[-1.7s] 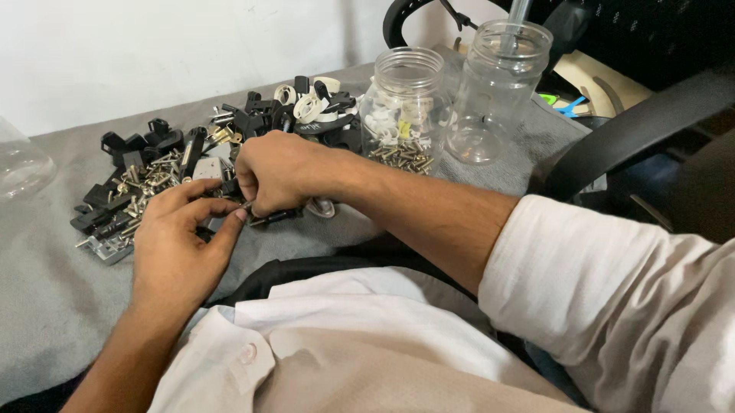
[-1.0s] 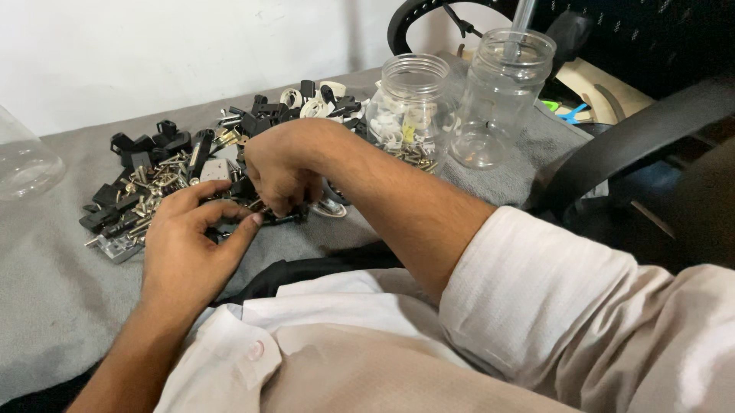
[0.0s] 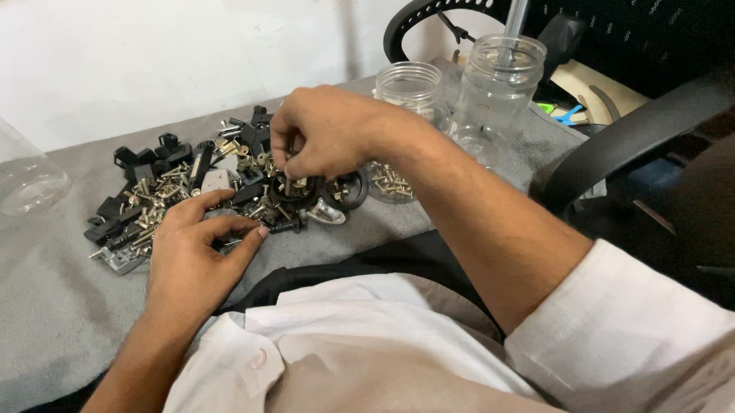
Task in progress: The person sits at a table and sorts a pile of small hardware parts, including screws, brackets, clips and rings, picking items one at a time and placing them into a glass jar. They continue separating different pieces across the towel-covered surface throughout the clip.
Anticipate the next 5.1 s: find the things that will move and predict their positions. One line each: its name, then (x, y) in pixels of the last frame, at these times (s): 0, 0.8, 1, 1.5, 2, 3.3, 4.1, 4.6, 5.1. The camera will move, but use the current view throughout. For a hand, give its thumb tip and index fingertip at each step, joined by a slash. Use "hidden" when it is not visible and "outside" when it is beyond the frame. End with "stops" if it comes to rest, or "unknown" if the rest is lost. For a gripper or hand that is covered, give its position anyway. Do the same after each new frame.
right hand: (295, 168)/(290, 164) (416, 61)/(418, 51) (405, 68)/(413, 57) (268, 145)/(281, 143) (257, 223)/(253, 206) (262, 206)/(265, 191) (289, 221)/(277, 211) (289, 193)/(286, 184) (298, 222)/(278, 206)

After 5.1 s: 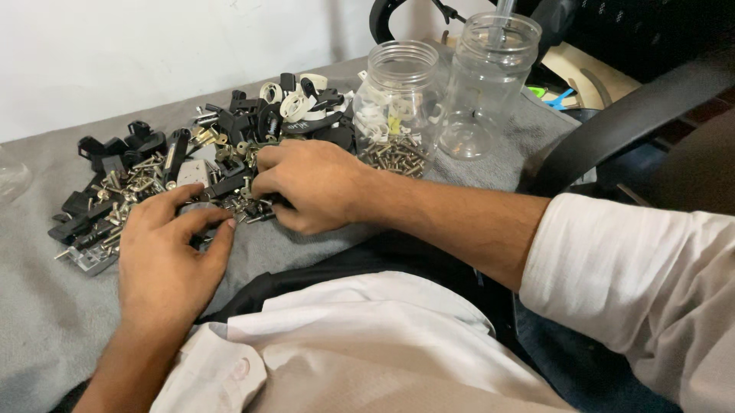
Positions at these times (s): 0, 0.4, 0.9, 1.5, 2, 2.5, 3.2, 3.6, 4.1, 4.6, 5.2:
left hand: (227, 225)/(222, 215) (229, 226)/(224, 215) (228, 225)/(223, 214) (225, 209)/(216, 196) (236, 225)/(227, 213) (206, 220)/(205, 214) (232, 214)/(226, 202) (227, 218)/(225, 205) (227, 208)/(221, 205) (230, 209)/(228, 201) (233, 212)/(230, 202)
right hand: (281, 213)/(259, 197) (285, 212)/(253, 200) (258, 193)/(242, 186) (233, 162)/(225, 145) unknown

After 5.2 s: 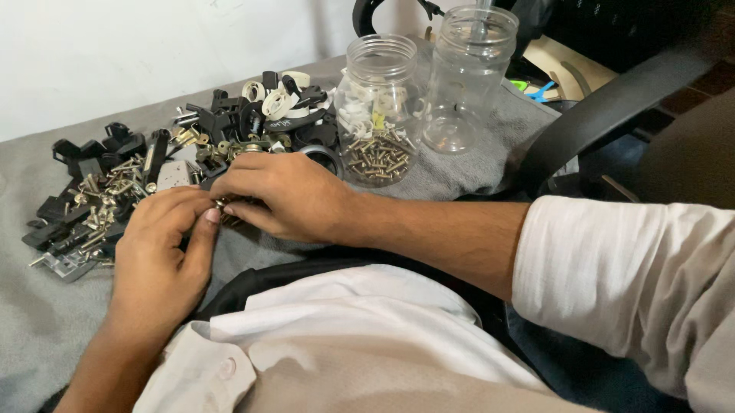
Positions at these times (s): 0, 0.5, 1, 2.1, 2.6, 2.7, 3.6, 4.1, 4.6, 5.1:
small metal screw: hidden hidden hidden hidden hidden (198, 177) (201, 175) (229, 189) (240, 177) hidden
left hand: (214, 213)/(211, 203) (217, 218)/(214, 201) (208, 221)/(212, 206) (200, 224)/(198, 209) (219, 214)/(213, 195) (217, 212)/(211, 198) (217, 199)/(208, 183) (230, 201)/(216, 191) (231, 204)/(224, 198) (239, 208)/(229, 199)
right hand: (228, 217)/(217, 195) (225, 205)/(223, 190) (252, 219)/(248, 209) (247, 199)/(237, 197) (235, 197)/(225, 183) (234, 195)/(222, 182) (210, 190)/(224, 176) (242, 188)/(228, 179) (254, 174)/(240, 166) (283, 6)/(285, 7)

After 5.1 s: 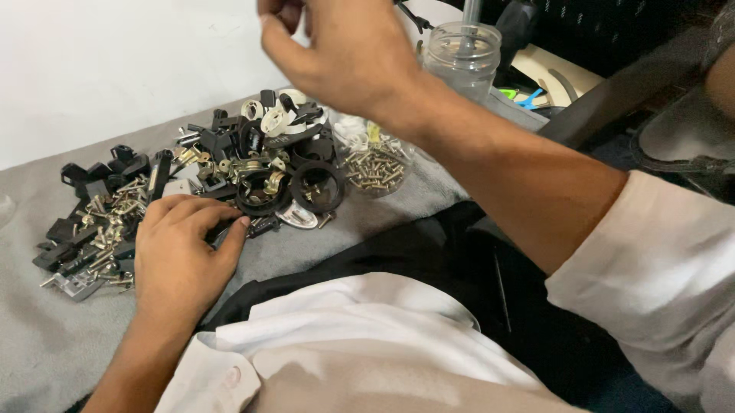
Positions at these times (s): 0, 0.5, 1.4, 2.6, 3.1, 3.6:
left hand: (242, 221)/(231, 213) (234, 217)/(226, 214) (125, 225)/(128, 209) (139, 223)/(129, 222) (202, 194)/(189, 187) (212, 210)/(197, 206)
right hand: (280, 30)/(282, 31) (346, 54)/(354, 55) (232, 224)/(235, 217) (233, 217)/(229, 206) (214, 192)/(199, 175) (219, 137)/(201, 123)

